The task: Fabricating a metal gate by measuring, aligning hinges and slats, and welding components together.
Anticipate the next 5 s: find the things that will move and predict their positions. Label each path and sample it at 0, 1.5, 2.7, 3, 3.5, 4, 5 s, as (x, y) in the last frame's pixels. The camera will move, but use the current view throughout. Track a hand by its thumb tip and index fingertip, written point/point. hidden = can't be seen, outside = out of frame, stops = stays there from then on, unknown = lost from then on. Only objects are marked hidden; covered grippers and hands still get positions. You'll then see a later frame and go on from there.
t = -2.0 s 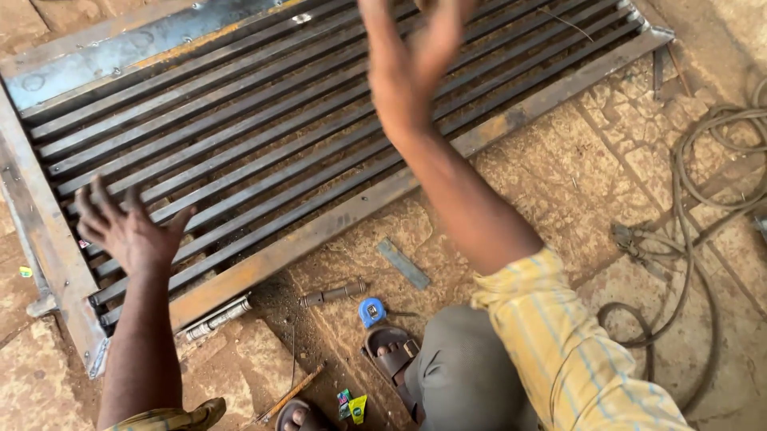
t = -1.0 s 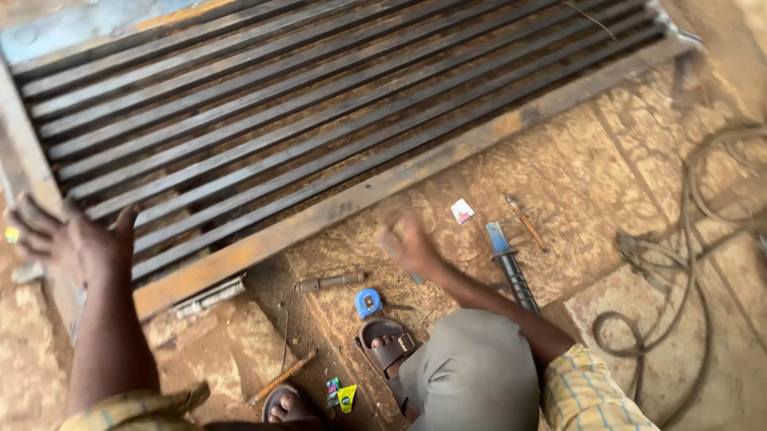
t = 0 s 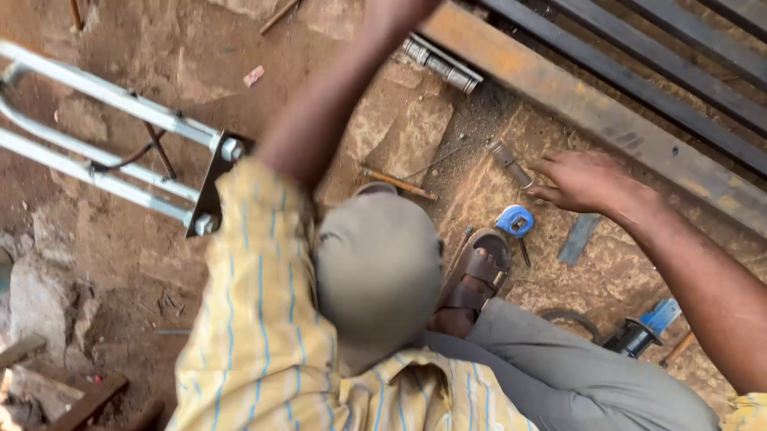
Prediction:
steel barrel hinge with backing plate: (441, 65) (444, 59) (437, 50) (435, 46) (431, 41) (394, 42) (320, 33)
slatted metal gate: (635, 78) (635, 78) (635, 78) (635, 78) (635, 78) (619, 77) (599, 55)
short thin rusty rod: (279, 16) (279, 16) (279, 16) (279, 16) (279, 16) (279, 16) (345, 49)
right hand: (530, 198)/(529, 166) (497, 80)/(489, 85) (527, 116)/(524, 125) (519, 169)/(524, 155) (527, 233)/(503, 208) (581, 128)/(608, 80) (539, 126)/(560, 61)

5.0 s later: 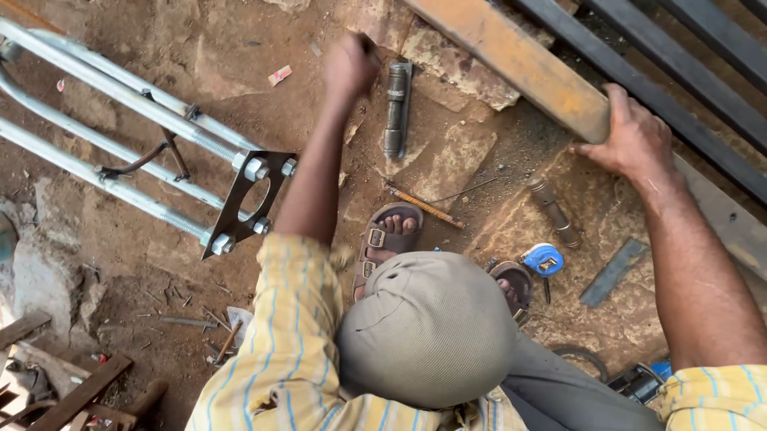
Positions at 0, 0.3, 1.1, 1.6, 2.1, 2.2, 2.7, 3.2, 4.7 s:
steel barrel hinge with backing plate: (397, 109) (397, 109) (397, 109) (397, 109) (397, 109) (410, 100) (501, 74) outside (506, 40)
blue tape measure: (543, 260) (543, 260) (543, 260) (543, 260) (543, 260) (543, 260) (543, 260) (564, 246) (601, 63)
slatted metal gate: (647, 78) (657, 74) (674, 79) (692, 82) (699, 80) (699, 81) (706, 65) stops
short thin rusty rod: (381, 50) (410, 58) (471, 73) (482, 78) (460, 86) stops
left hand: (367, 48)/(371, 51) (421, 73)/(417, 78) (443, 98)/(457, 78) (456, 96)/(467, 79) (417, 94)/(409, 79) (400, 104)/(378, 90) (455, 64)/(444, 54) outside (539, 58)/(501, 75)
right hand: (576, 153)/(611, 86) (570, 153)/(607, 92) (575, 140)/(612, 95) (575, 136)/(617, 82) (575, 134)/(612, 81) (577, 135)/(609, 84) (589, 181)/(600, 136) (566, 257)/(534, 230) (589, 91)/(601, 61)

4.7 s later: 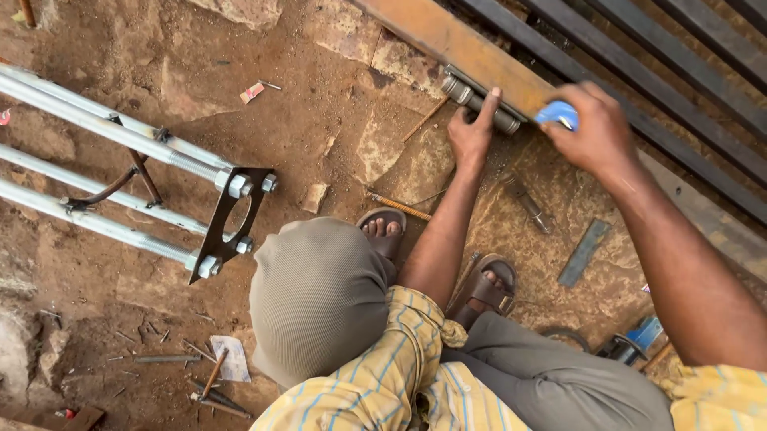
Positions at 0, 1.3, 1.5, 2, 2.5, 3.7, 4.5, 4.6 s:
steel barrel hinge with backing plate: (482, 102) (492, 107) (488, 107) (481, 126) (492, 107) (437, 148) (445, 149) (443, 145)
blue tape measure: (557, 116) (714, 305) (662, 268) (583, 199) (593, 190) (652, 154) (660, 159) (662, 160)
left hand: (497, 98)/(464, 113) (459, 104)/(470, 114) (452, 95)/(464, 102) (463, 107)/(480, 107) (478, 112)/(480, 106) (426, 92)/(416, 102) (416, 91)/(421, 110) (417, 87)/(419, 104)
right hand: (543, 126)/(549, 101) (698, 304)/(700, 284) (651, 273)/(657, 261) (579, 211)/(580, 186) (587, 205)/(586, 179) (634, 142)/(640, 123) (638, 147)/(646, 131) (642, 146)/(651, 129)

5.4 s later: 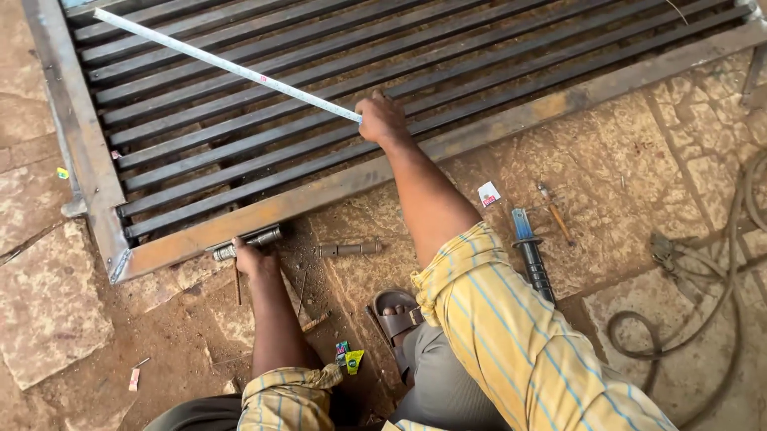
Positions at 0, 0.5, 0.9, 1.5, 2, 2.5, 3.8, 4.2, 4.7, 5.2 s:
steel barrel hinge with backing plate: (247, 244) (246, 242) (246, 241) (248, 242) (250, 242) (254, 239) (252, 231) (251, 226) (261, 245) (255, 247)
blue tape measure: (366, 120) (365, 117) (361, 116) (361, 120) (359, 121) (365, 117) (370, 110) (380, 100) (379, 129) (371, 132)
left hand: (233, 238)/(246, 241) (234, 237)/(247, 240) (232, 237)/(247, 238) (232, 237)/(249, 242) (237, 237)/(251, 240) (240, 234)/(255, 234) (252, 219)/(246, 228) (249, 216)/(249, 239) (261, 234)/(254, 247) (256, 234)/(251, 240)
right hand: (364, 125)/(358, 117) (364, 124)/(356, 114) (361, 123)/(352, 114) (361, 124)/(352, 115) (357, 126)/(349, 116) (363, 126)/(355, 115) (366, 116)/(363, 105) (377, 111)/(371, 98) (375, 134)/(369, 124) (371, 136)/(362, 127)

